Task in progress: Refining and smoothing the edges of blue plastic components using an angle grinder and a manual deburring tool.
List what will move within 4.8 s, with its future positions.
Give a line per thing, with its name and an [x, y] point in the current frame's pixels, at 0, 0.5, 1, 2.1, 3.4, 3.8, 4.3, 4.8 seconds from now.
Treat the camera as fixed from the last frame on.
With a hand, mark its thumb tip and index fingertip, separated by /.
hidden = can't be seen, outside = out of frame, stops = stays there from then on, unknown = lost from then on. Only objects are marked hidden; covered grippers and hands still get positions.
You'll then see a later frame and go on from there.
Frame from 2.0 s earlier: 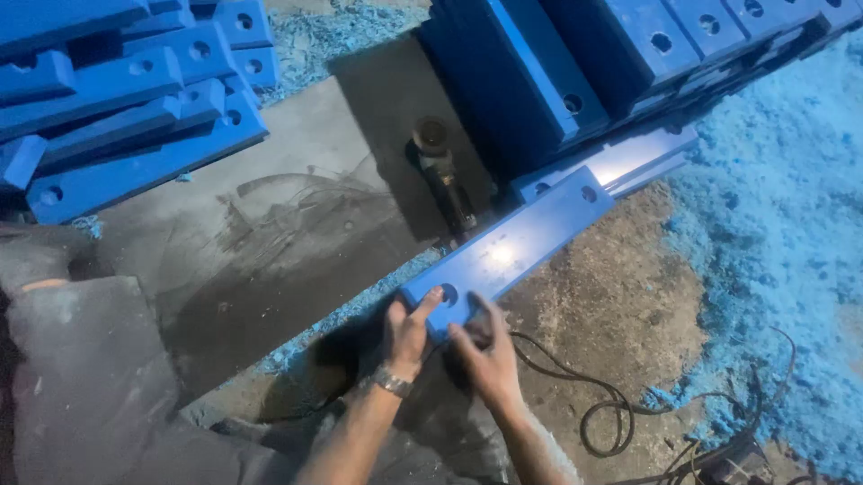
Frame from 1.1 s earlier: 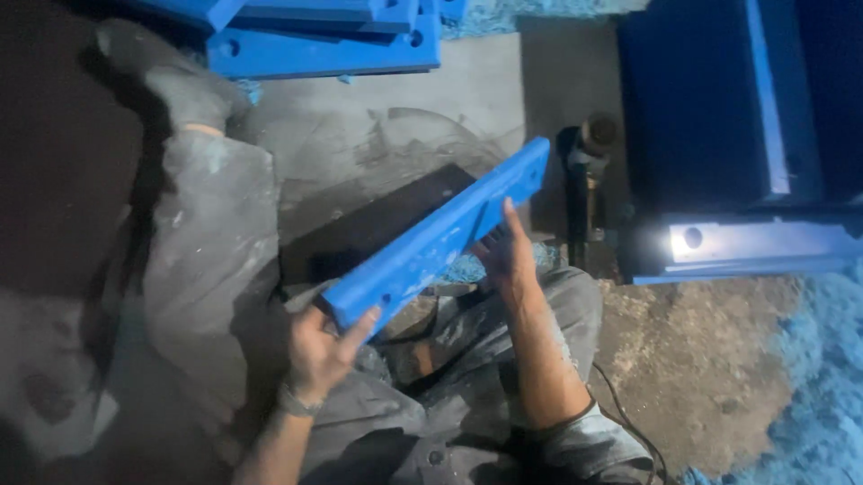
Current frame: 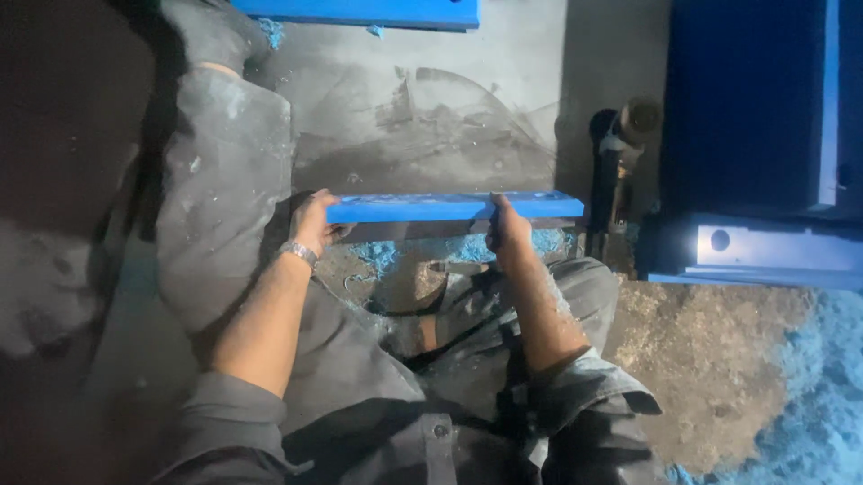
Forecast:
blue plastic bar with two holes: [452, 207] [432, 203] [440, 202] [439, 205] [440, 193] stops
gray angle grinder: [618, 168] [618, 168] [612, 167] [624, 234] [598, 225] [501, 219] [626, 232] [509, 224]
left hand: [334, 198]/[336, 202] [320, 194]/[314, 199] [370, 215]/[347, 189] [388, 231]/[371, 191] [388, 211]/[384, 189] stops
right hand: [494, 194]/[495, 214] [592, 199]/[627, 209] [588, 202]/[639, 187] [608, 278]/[602, 250] [574, 256]/[620, 213] [490, 270]/[526, 210] [598, 260]/[645, 221] [490, 273]/[535, 220]

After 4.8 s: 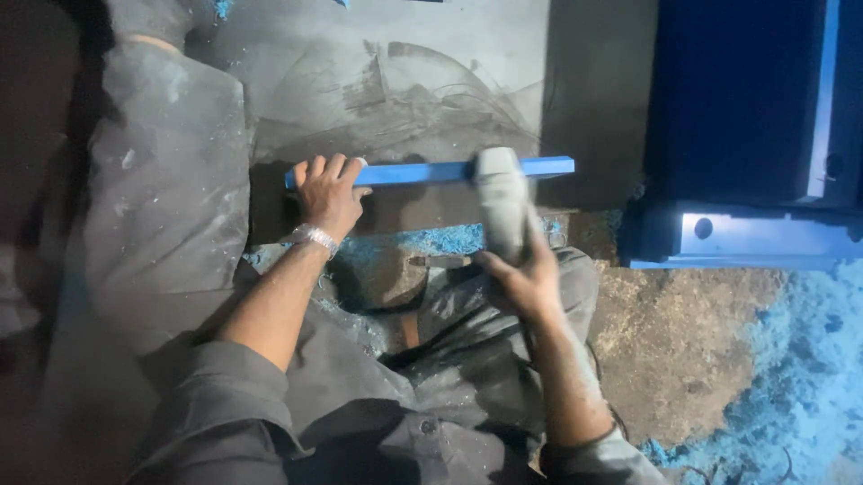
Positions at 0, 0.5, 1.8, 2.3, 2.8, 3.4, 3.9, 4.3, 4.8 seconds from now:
blue plastic bar with two holes: [430, 172] [427, 169] [487, 159] [485, 159] [492, 160] [497, 156] [493, 153] [492, 161] [484, 155]
gray angle grinder: [503, 209] [580, 212] [415, 202] [523, 206] [391, 219] [393, 213] [444, 226] [386, 218] [593, 191]
right hand: [480, 258]/[528, 203] [551, 243]/[597, 205] [408, 257]/[447, 194] [491, 245]/[543, 201] [388, 272]/[418, 205] [389, 269]/[422, 198] [430, 281]/[468, 220] [382, 272]/[412, 205] [574, 207]/[598, 172]

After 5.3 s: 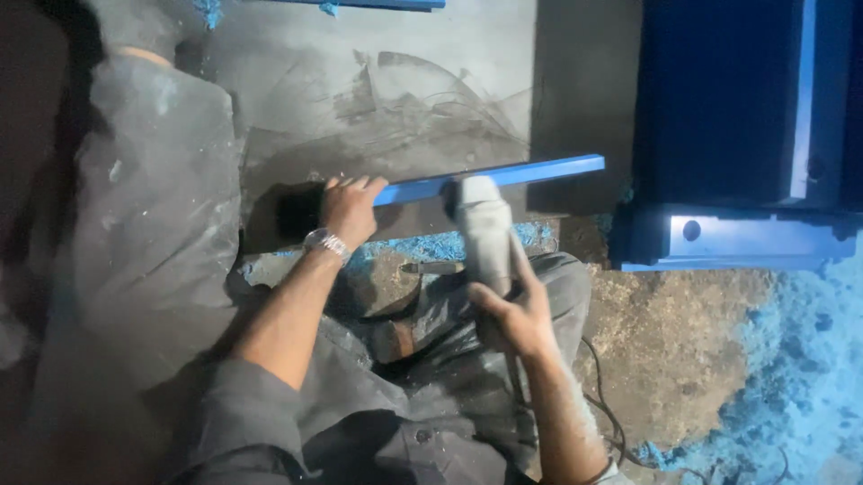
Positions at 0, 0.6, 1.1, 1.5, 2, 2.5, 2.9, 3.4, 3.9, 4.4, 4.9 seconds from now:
blue plastic bar with two holes: [468, 179] [436, 193] [431, 183] [377, 102] [497, 209] [508, 201] [494, 195] [497, 187] [487, 189] stops
gray angle grinder: [487, 240] [540, 241] [648, 278] [647, 295] [635, 352] [632, 358] [629, 342] [543, 344] [612, 339] [625, 334] [561, 381]
left hand: [368, 204]/[383, 189] [343, 207]/[346, 193] [339, 209]/[318, 189] [285, 165]/[260, 122] [509, 260]/[534, 241] [512, 223]/[517, 198] [516, 233]/[506, 210] [519, 240]/[507, 208] [512, 237]/[509, 209] [521, 239]/[506, 210] [507, 263]/[507, 232]
right hand: [473, 289]/[513, 231] [525, 277]/[557, 231] [629, 304]/[657, 272] [621, 333]/[661, 284] [598, 416]/[664, 345] [584, 447]/[660, 360] [580, 423]/[664, 343] [518, 448]/[591, 346] [562, 431]/[645, 347] [578, 429]/[653, 344] [539, 470]/[592, 381]

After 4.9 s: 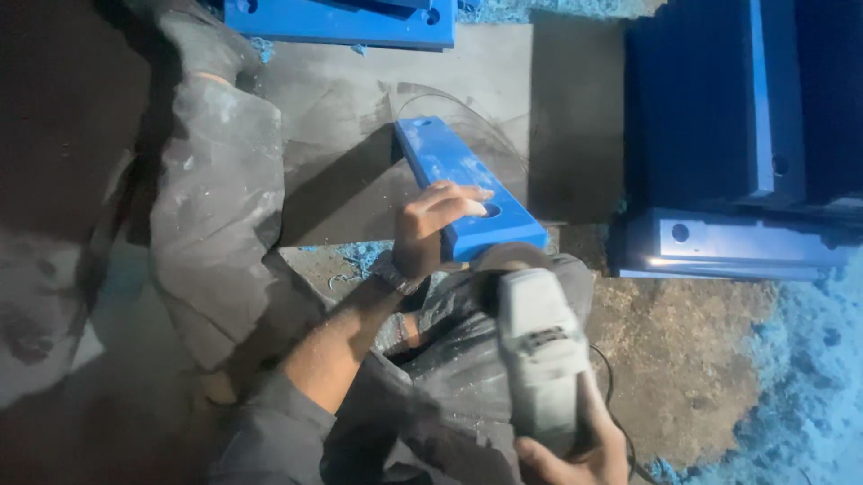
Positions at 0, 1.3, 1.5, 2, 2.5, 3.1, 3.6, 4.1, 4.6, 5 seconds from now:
blue plastic bar with two holes: [461, 182] [462, 103] [472, 108] [398, 211] [398, 226] stops
gray angle grinder: [542, 357] [620, 351] [589, 344] [594, 317] [577, 282] [557, 255] [550, 255] [455, 254] [517, 251] [478, 258]
left hand: [483, 240]/[481, 214] [446, 128]/[420, 99] [443, 145]/[424, 115] [439, 219]/[446, 203] [423, 237]/[425, 218] [366, 242]/[362, 225] [365, 246]/[360, 228] [355, 240]/[358, 228] stops
right hand: [524, 436]/[571, 359] [598, 401]/[640, 349] [575, 393]/[605, 350] [573, 374]/[563, 346] [551, 314]/[565, 288] [535, 282]/[561, 254] [530, 283]/[556, 255] [450, 301]/[479, 252] [501, 284]/[523, 251] [471, 297]/[491, 257]

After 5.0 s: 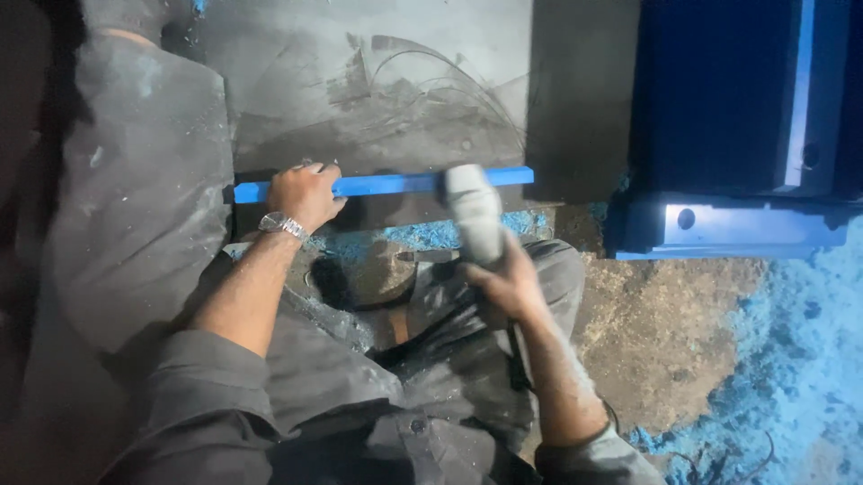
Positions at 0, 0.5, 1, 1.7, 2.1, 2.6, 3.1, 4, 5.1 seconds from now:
blue plastic bar with two holes: [384, 185] [418, 183] [461, 169] [473, 168] stops
gray angle grinder: [477, 224] [602, 238] [546, 217] [484, 217] [451, 210] [420, 218] [496, 213] [434, 223] [565, 230]
left hand: [340, 197]/[332, 184] [376, 197]/[369, 182] [368, 191]/[363, 173] [362, 189]/[351, 173] [350, 190]/[346, 163] [359, 186]/[354, 174] [356, 186]/[350, 171] [361, 180]/[353, 167] [393, 199]/[389, 165]
right hand: [467, 269]/[491, 222] [575, 267]/[595, 242] [519, 252]/[568, 205] [470, 262]/[520, 205] [439, 255]/[483, 197] [417, 265]/[455, 206] [474, 248]/[526, 203] [417, 267]/[463, 208] [542, 256]/[586, 211]

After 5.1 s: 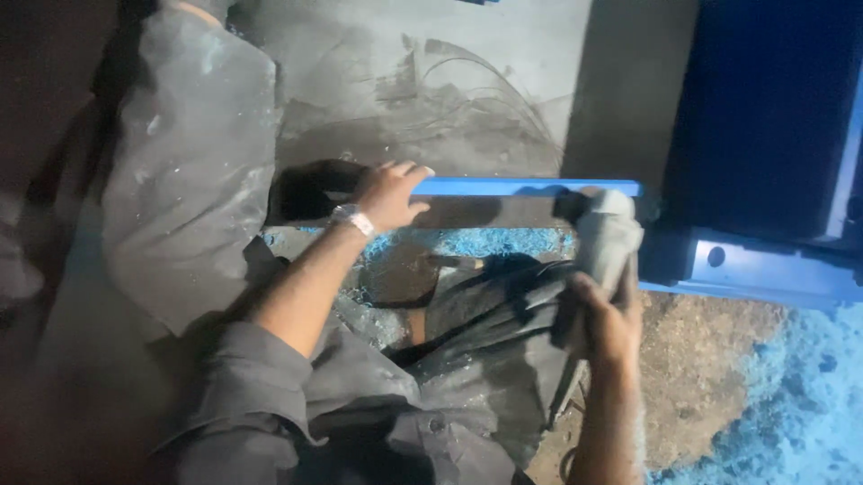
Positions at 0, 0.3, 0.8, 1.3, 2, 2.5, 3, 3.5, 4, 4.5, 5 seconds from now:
blue plastic bar with two holes: [510, 187] [493, 193] [437, 201] [436, 209] [440, 184] [430, 104] [560, 249] [525, 250] [520, 247] [519, 243] [509, 235]
gray angle grinder: [601, 256] [515, 262] [481, 256] [556, 257] [627, 306] [616, 326] [671, 388] [659, 389] [653, 372] [601, 375] [617, 366]
left hand: [430, 209]/[430, 176] [395, 196]/[410, 187] [368, 202]/[385, 193] [381, 218]/[386, 200] [354, 218]/[331, 192] [345, 175]/[336, 124] [575, 279]/[589, 242] [499, 283]/[557, 256] [506, 303]/[549, 258] [524, 321]/[552, 252] [520, 289]/[554, 247]
right hand: [578, 279]/[622, 240] [495, 303]/[544, 258] [464, 301]/[507, 244] [539, 284]/[577, 243] [610, 330]/[650, 297] [594, 360]/[643, 309] [624, 445]/[691, 381] [600, 469]/[666, 393] [591, 458]/[690, 369] [556, 466]/[649, 370] [567, 452]/[639, 370]

